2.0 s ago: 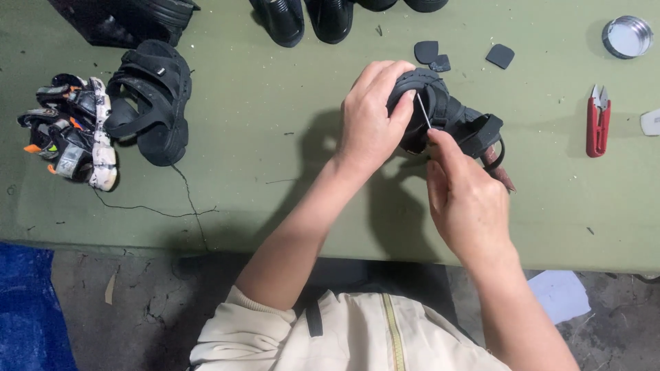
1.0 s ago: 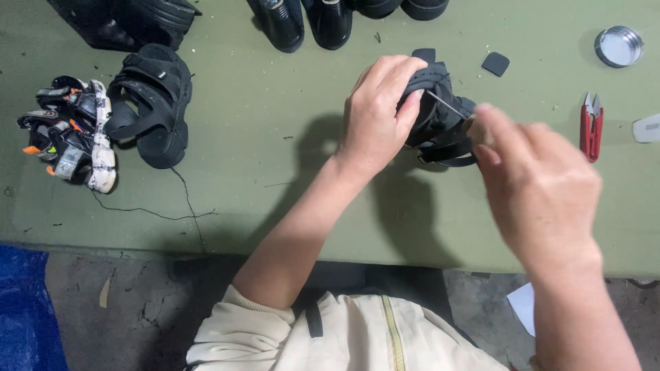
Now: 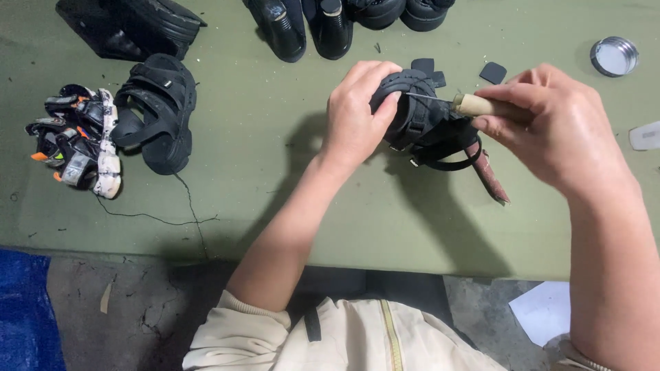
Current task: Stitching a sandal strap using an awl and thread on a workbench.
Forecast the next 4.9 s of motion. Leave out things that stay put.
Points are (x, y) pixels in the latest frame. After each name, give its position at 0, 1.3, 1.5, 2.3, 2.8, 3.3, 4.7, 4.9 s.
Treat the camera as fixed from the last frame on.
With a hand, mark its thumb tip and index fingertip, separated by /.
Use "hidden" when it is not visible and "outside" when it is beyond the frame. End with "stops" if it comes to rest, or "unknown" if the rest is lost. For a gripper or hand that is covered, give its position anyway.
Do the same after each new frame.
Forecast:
black strappy sandal with ankle loop: (426, 118) (416, 107) (419, 109) (413, 111) (416, 113) (405, 115) (426, 110) (429, 110)
wooden-handled awl: (464, 104) (410, 130) (387, 142) (404, 141) (426, 133) (469, 121) (418, 139) (416, 133)
left hand: (392, 95)/(399, 74) (375, 89)/(374, 70) (378, 90)/(377, 72) (375, 92)/(374, 72) (383, 94)/(382, 72) (367, 94)/(367, 74) (390, 96)/(383, 53) (390, 91)/(388, 57)
right hand: (481, 124)/(482, 92) (419, 155)/(427, 147) (381, 175)/(395, 135) (413, 164)/(400, 150) (439, 152)/(431, 138) (482, 145)/(469, 123) (427, 168)/(422, 135) (424, 164)/(421, 131)

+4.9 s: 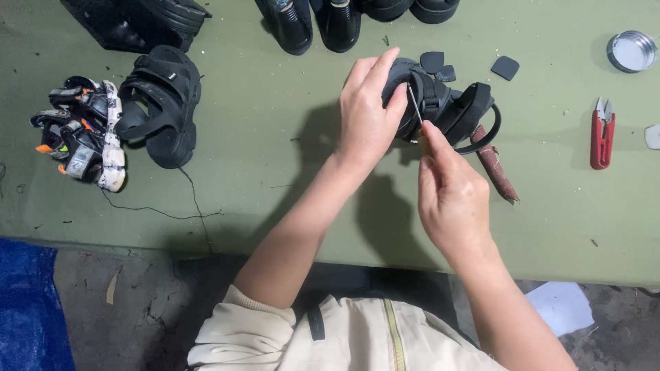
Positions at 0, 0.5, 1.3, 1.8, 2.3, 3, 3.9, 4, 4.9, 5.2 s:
black strappy sandal with ankle loop: (437, 105) (429, 106) (425, 110) (426, 109) (428, 110) (446, 110) (445, 107) (445, 107) (437, 107) (437, 106)
wooden-handled awl: (423, 129) (416, 126) (410, 130) (414, 129) (417, 129) (439, 136) (442, 129) (444, 127) (429, 129) (437, 133)
left hand: (397, 85)/(395, 49) (390, 85)/(389, 59) (384, 91)/(381, 66) (389, 96)/(383, 67) (393, 98)/(383, 69) (412, 98)/(416, 69) (412, 95)/(412, 66) (411, 94)/(411, 66) (403, 87)/(395, 68) (404, 86)/(399, 68)
right hand: (431, 161)/(428, 127) (425, 158)/(421, 123) (419, 163)/(415, 128) (422, 162)/(418, 127) (426, 166)/(419, 129) (438, 163)/(446, 128) (447, 143)/(448, 113) (454, 139)/(450, 111) (433, 158)/(439, 122) (453, 149)/(434, 125)

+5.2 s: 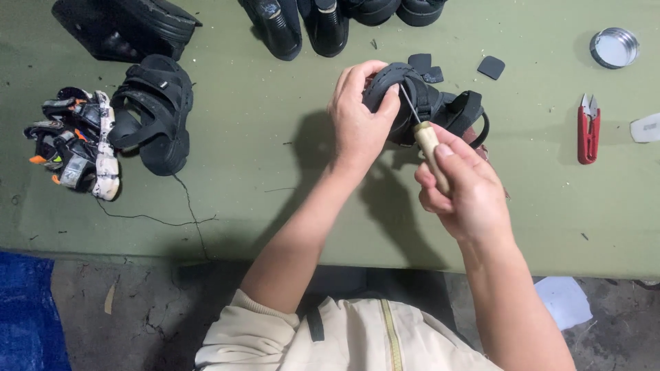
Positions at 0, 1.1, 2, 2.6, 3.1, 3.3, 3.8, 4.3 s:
left hand: (390, 88)/(384, 70) (392, 88)/(386, 49) (384, 87)/(382, 46) (383, 87)/(390, 49) (385, 87)/(397, 51) (386, 86)/(398, 48) (384, 87)/(392, 54) (386, 86)/(390, 57)
right hand: (439, 148)/(421, 125) (433, 165)/(436, 133) (425, 150)/(427, 118) (427, 149)/(425, 117) (431, 150)/(431, 118) (429, 151)/(431, 118) (427, 156)/(425, 123) (421, 155)/(421, 122)

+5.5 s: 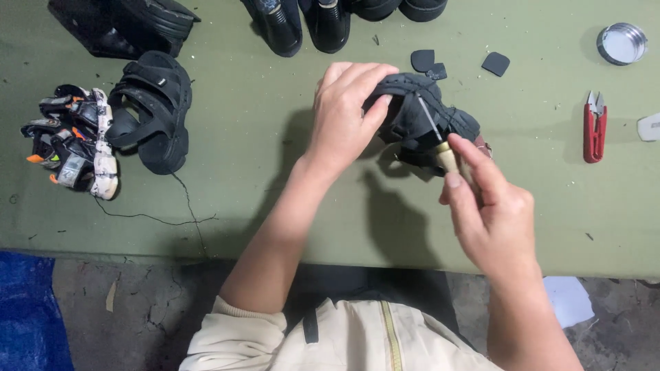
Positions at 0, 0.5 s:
wooden-handled awl: (443, 150) (434, 162)
left hand: (383, 98)/(393, 72) (377, 113)/(390, 88)
right hand: (453, 176)/(455, 140) (441, 180)/(441, 150)

